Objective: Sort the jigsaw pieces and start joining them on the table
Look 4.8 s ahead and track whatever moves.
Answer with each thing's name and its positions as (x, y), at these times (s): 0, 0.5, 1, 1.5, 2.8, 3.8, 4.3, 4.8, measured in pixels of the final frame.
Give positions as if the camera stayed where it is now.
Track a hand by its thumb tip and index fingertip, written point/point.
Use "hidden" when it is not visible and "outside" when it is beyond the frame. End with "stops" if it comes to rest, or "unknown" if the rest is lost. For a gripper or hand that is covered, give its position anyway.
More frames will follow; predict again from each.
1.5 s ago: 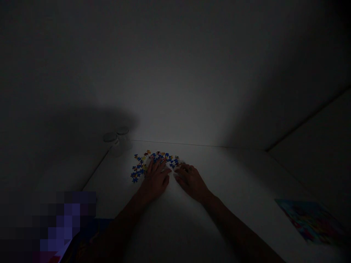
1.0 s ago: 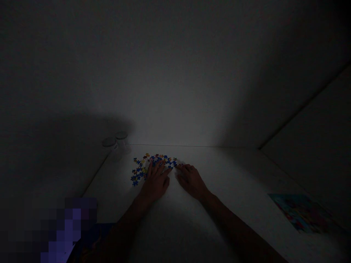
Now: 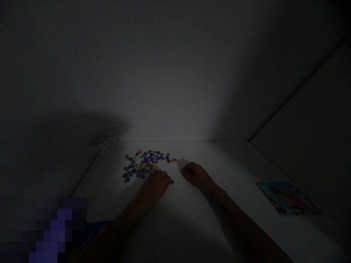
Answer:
left hand: (169, 183)/(171, 184) (169, 186)/(168, 186) (170, 189)/(169, 186) (168, 188)/(170, 184) (171, 185)/(174, 178) (166, 181)/(170, 178) (165, 178)/(166, 176) (173, 179)/(171, 175)
right hand: (184, 172)/(183, 174) (180, 174)/(177, 171) (172, 171)/(167, 165) (175, 170)/(170, 165) (204, 153)/(201, 156) (175, 174)/(175, 176) outside outside/(129, 262)

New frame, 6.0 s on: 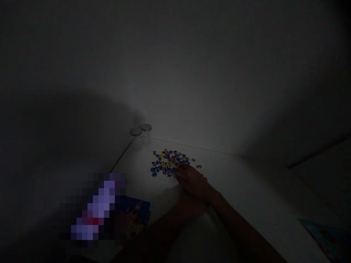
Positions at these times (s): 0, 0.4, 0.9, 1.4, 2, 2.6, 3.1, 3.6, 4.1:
purple-pink jigsaw piece: hidden hidden hidden hidden hidden hidden (180, 182) (172, 176) (172, 176)
right hand: (178, 176)/(173, 172) (194, 175)/(190, 175) (219, 188)/(215, 188) (218, 189)/(214, 185) (205, 195)/(204, 194) (213, 185)/(209, 183) (184, 186)/(179, 183) (214, 193)/(210, 190) (181, 177)/(174, 176)

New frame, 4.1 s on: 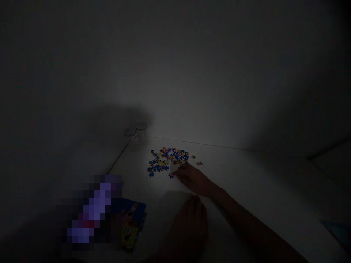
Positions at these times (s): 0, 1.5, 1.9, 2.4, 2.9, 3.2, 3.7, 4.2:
left hand: (205, 222)/(205, 206) (181, 186)/(185, 179) (186, 189)/(186, 180) (189, 193)/(193, 187) (191, 195)/(197, 187) (189, 193)/(195, 184) (207, 195)/(211, 190) unknown
right hand: (178, 176)/(171, 175) (193, 183)/(190, 183) (206, 174)/(202, 173) (200, 176)/(196, 173) (197, 168)/(193, 163) (196, 173)/(192, 171) (206, 171)/(200, 170) (205, 167)/(199, 163)

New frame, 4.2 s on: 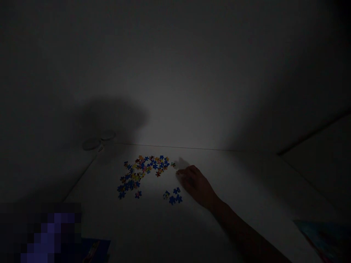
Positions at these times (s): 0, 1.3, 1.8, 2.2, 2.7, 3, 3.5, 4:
right hand: (184, 178)/(178, 173) (181, 170)/(175, 165) (189, 184)/(183, 189) (182, 175)/(177, 167) (190, 184)/(184, 188) (181, 195)/(174, 197) (181, 171)/(175, 162) (188, 180)/(187, 181)

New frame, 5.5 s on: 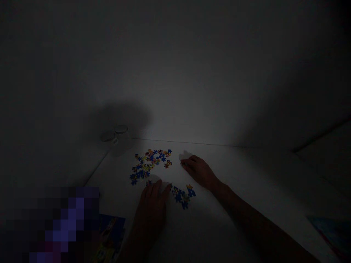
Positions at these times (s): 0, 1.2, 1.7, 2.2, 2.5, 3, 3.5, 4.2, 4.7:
left hand: (159, 201)/(169, 187) (148, 185)/(150, 174) (147, 179)/(149, 169) (146, 187)/(151, 176) (142, 185)/(148, 176) (162, 197)/(167, 187) (141, 190)/(145, 185) (127, 188)/(129, 177) (127, 214)/(136, 195)
right hand: (183, 165)/(180, 162) (179, 177)/(173, 177) (177, 178)/(172, 177) (177, 178)/(173, 177) (176, 177)/(173, 177) (175, 181)/(169, 177) (172, 191)/(165, 186) (171, 189)/(166, 187) (171, 188)/(166, 185)

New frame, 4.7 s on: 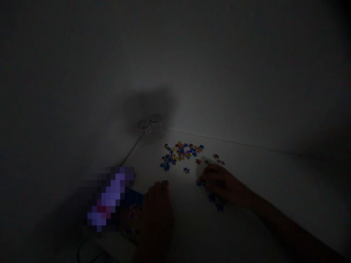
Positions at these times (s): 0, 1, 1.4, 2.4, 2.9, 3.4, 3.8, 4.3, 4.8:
blue jigsaw piece: (200, 183) (191, 187) (194, 190) stops
left hand: (159, 198)/(166, 183) (159, 177)/(160, 165) (153, 183)/(155, 173) (164, 175)/(166, 167) (164, 172)/(166, 164) (170, 174)/(174, 165) (169, 175)/(177, 164) (169, 179)/(173, 169) (172, 176)/(177, 166)
right hand: (205, 185)/(198, 180) (202, 198)/(193, 189) (202, 197)/(193, 188) (202, 194)/(195, 186) stops

